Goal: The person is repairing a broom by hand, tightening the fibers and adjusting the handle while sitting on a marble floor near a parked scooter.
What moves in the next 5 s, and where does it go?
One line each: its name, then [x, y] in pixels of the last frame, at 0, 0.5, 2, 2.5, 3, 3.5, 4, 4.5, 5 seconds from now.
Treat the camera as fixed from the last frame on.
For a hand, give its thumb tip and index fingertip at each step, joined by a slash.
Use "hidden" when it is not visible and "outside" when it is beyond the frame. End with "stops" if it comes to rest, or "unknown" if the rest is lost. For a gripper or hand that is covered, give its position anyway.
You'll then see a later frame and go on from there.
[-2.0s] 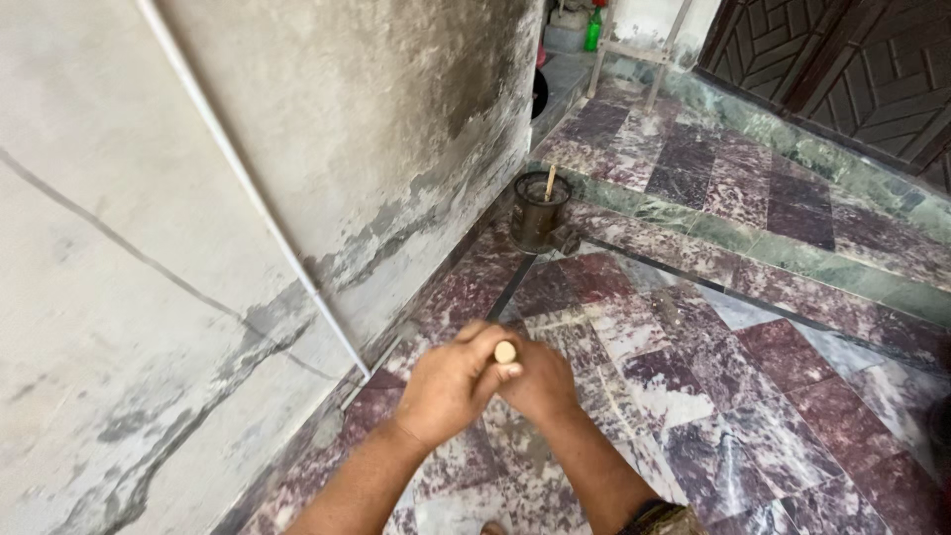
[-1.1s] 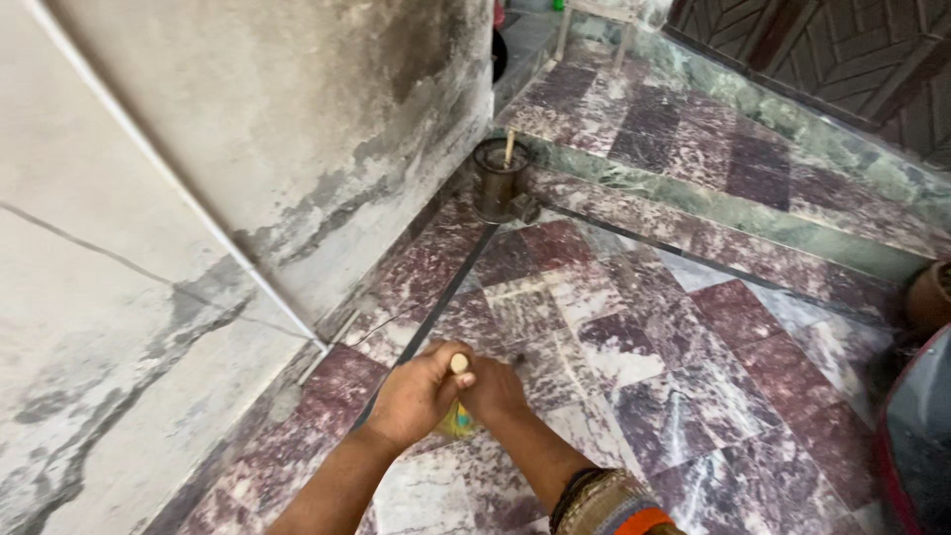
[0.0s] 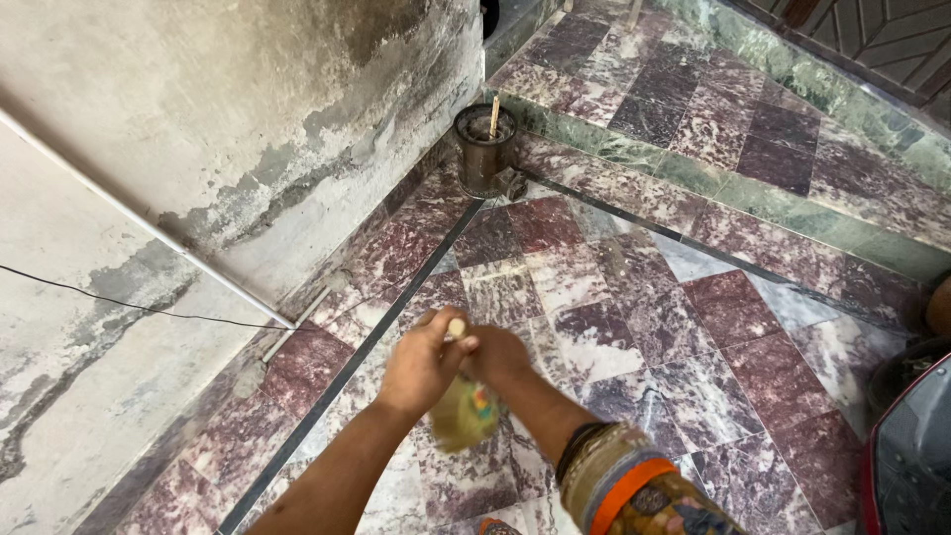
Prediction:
straw broom with multicolored striped handle: [462, 374] [512, 294] [476, 360] [352, 533] outside outside outside [651, 469] [498, 439]
left hand: [471, 339]/[469, 327] [526, 300]/[520, 283] [477, 379]/[473, 371] [391, 514]/[366, 488] outside outside outside outside/[701, 510] [556, 449]/[530, 432]
right hand: [455, 355]/[472, 370] [509, 302]/[523, 305] [466, 355]/[476, 359] [361, 493]/[373, 462] outside outside/[482, 508] [620, 518]/[627, 528] [631, 461]/[623, 440] [497, 425]/[503, 416]

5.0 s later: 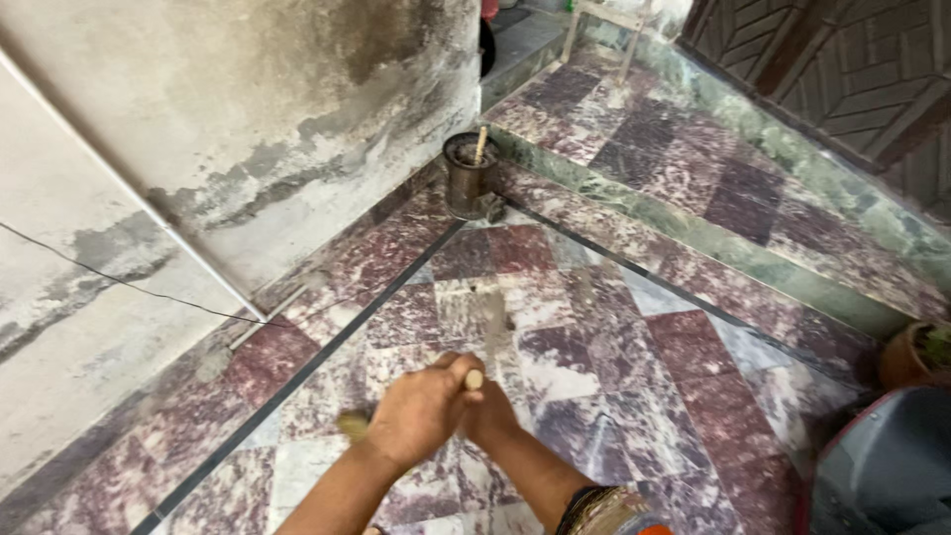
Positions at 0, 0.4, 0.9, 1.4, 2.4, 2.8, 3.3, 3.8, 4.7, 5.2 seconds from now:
straw broom with multicolored striped handle: [438, 395] [442, 328] [325, 315] [403, 284] [512, 205] [515, 250] [552, 209] [571, 185] [545, 199] [490, 155]
left hand: [479, 395]/[461, 381] [438, 335]/[433, 327] [354, 303]/[339, 296] [432, 259]/[423, 261] [560, 177]/[540, 178] [548, 194]/[537, 202] [570, 190]/[561, 185] [597, 158]/[584, 153] [553, 158]/[546, 162] [512, 120]/[497, 116]
right hand: [443, 390]/[451, 386] [437, 335]/[441, 329] [327, 317]/[344, 302] [417, 300]/[425, 301] [506, 217]/[512, 200] [514, 253]/[526, 258] [552, 216]/[549, 209] [554, 207]/[560, 203] [533, 202]/[545, 212] [464, 174]/[467, 165]

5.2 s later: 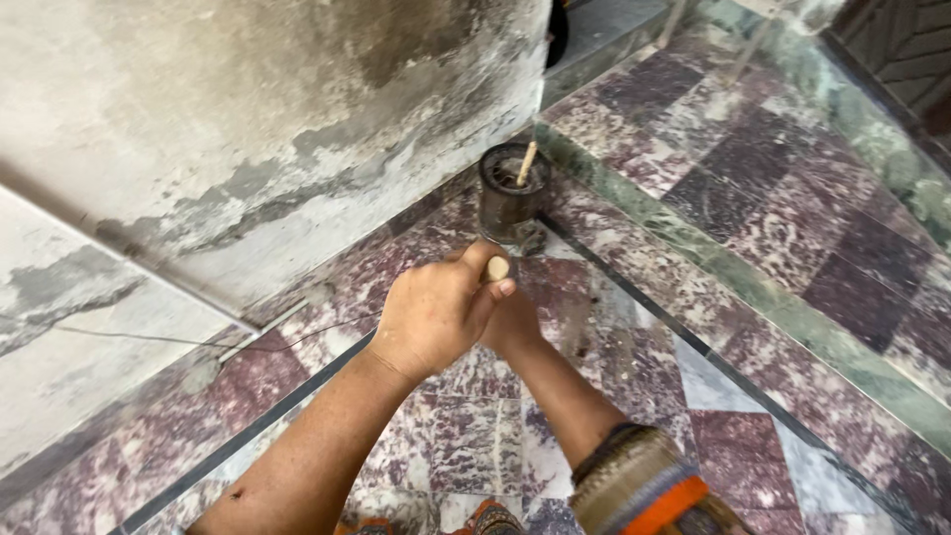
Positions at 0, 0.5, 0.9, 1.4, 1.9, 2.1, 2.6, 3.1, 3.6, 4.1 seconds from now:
straw broom with multicolored striped handle: [483, 294] [420, 301] [386, 231] [239, 266] [310, 248] [361, 229] [482, 181] [475, 84] [334, 91] [218, 137]
left hand: [512, 282]/[494, 258] [428, 261]/[417, 253] [367, 205]/[374, 202] [251, 192]/[250, 198] [308, 220]/[309, 212] [363, 199]/[362, 192] [467, 149]/[471, 148] outside [333, 11]/outside [211, 55]/[203, 37]
right hand: [448, 298]/[461, 274] [433, 292]/[451, 297] [391, 236]/[424, 253] [251, 260]/[267, 249] [302, 242]/[316, 237] [355, 227]/[366, 218] [461, 187]/[485, 201] [457, 96]/[480, 108] [325, 102]/[340, 118] [224, 147]/[234, 156]

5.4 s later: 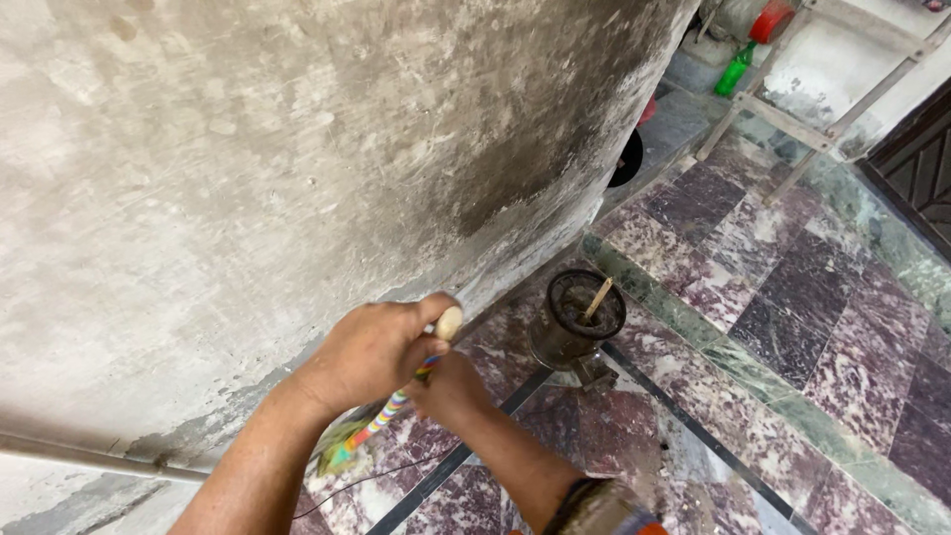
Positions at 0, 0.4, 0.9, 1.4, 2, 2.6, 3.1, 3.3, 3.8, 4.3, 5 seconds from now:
straw broom with multicolored striped handle: [398, 398] [427, 388] [485, 339] [484, 372] [634, 325] [643, 314] [617, 319] [641, 300] [630, 319] [630, 331] [632, 389]
left hand: [443, 351]/[448, 321] [442, 351]/[446, 351] [493, 342]/[494, 323] [537, 329]/[526, 312] [663, 302]/[655, 283] [714, 258]/[712, 223] [672, 286]/[670, 285] [684, 301]/[683, 297] [675, 327]/[681, 323] [680, 351]/[693, 332] [660, 411]/[656, 405]
right hand: [403, 382]/[414, 380] [419, 373]/[431, 385] [470, 351]/[487, 351] [465, 363]/[469, 351] [609, 325]/[613, 317] [605, 313]/[612, 304] [584, 316]/[592, 319] [606, 310]/[617, 316] [581, 333]/[593, 340] [584, 341]/[584, 333] [594, 408]/[604, 405]

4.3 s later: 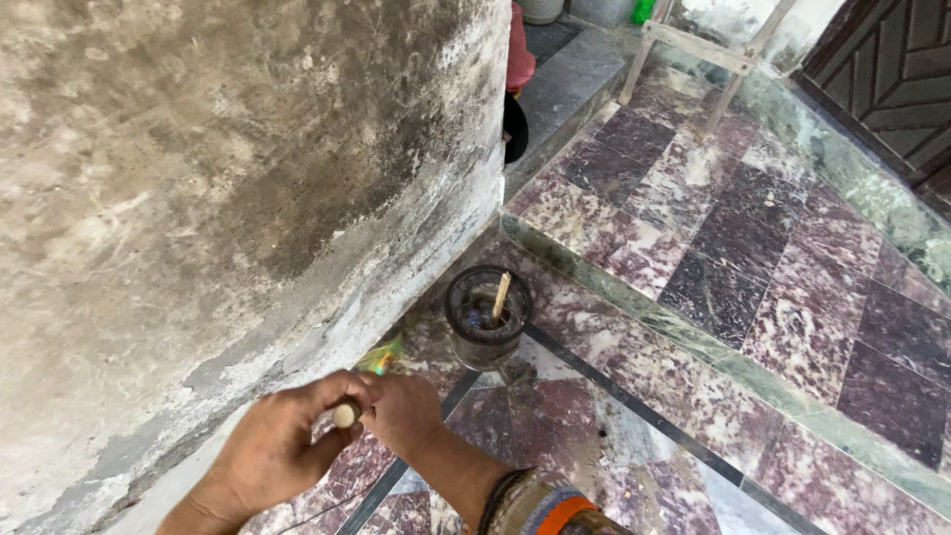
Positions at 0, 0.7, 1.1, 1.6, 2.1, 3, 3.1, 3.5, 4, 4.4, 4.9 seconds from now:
straw broom with multicolored striped handle: [363, 389] [391, 452] [363, 533] outside outside [309, 497] [303, 494] [303, 448] [306, 443] [263, 455] [345, 398]
left hand: [362, 429]/[376, 403] [372, 497]/[376, 486] outside outside outside outside/[228, 522] [216, 523]/[229, 505] [244, 500]/[258, 470] [249, 504]/[261, 479] [225, 487]/[226, 446] [324, 416]/[326, 399]
right hand: [343, 397]/[357, 381] [373, 470]/[394, 460] [361, 516]/[382, 510] outside/[238, 530] [292, 507]/[307, 500] [304, 486]/[323, 473] [289, 483]/[314, 463] [288, 444]/[298, 431] [300, 432]/[312, 431] [251, 451]/[274, 442] [353, 387]/[369, 379]

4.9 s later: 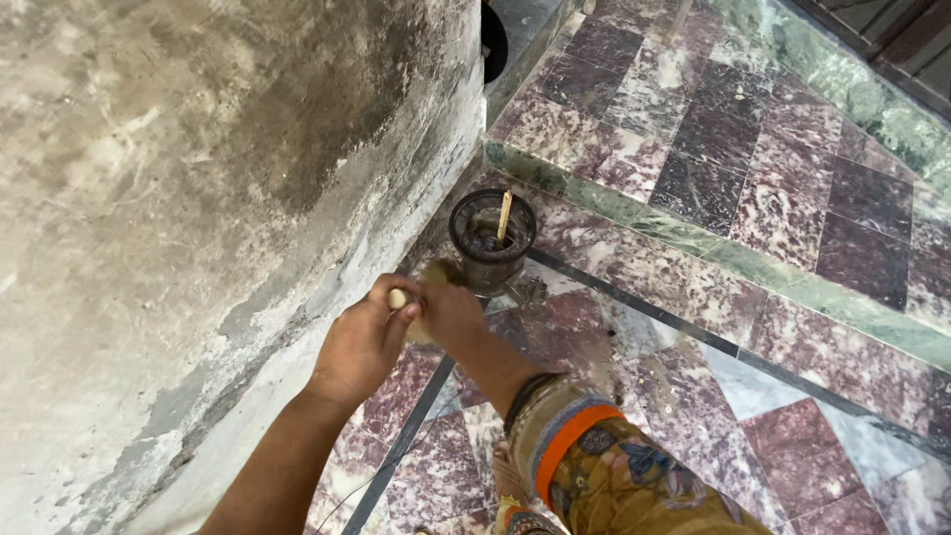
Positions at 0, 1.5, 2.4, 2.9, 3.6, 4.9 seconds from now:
straw broom with multicolored striped handle: [416, 303] [477, 371] [678, 286] [755, 259] [595, 463] outside
left hand: [414, 308]/[409, 294] [523, 347]/[503, 284] [764, 197]/[758, 157] [882, 237]/[898, 197] [654, 481]/[655, 441] outside
right hand: [413, 300]/[424, 293] [471, 323]/[497, 295] [627, 244]/[654, 229] [682, 232]/[699, 225] [544, 398]/[571, 380] outside

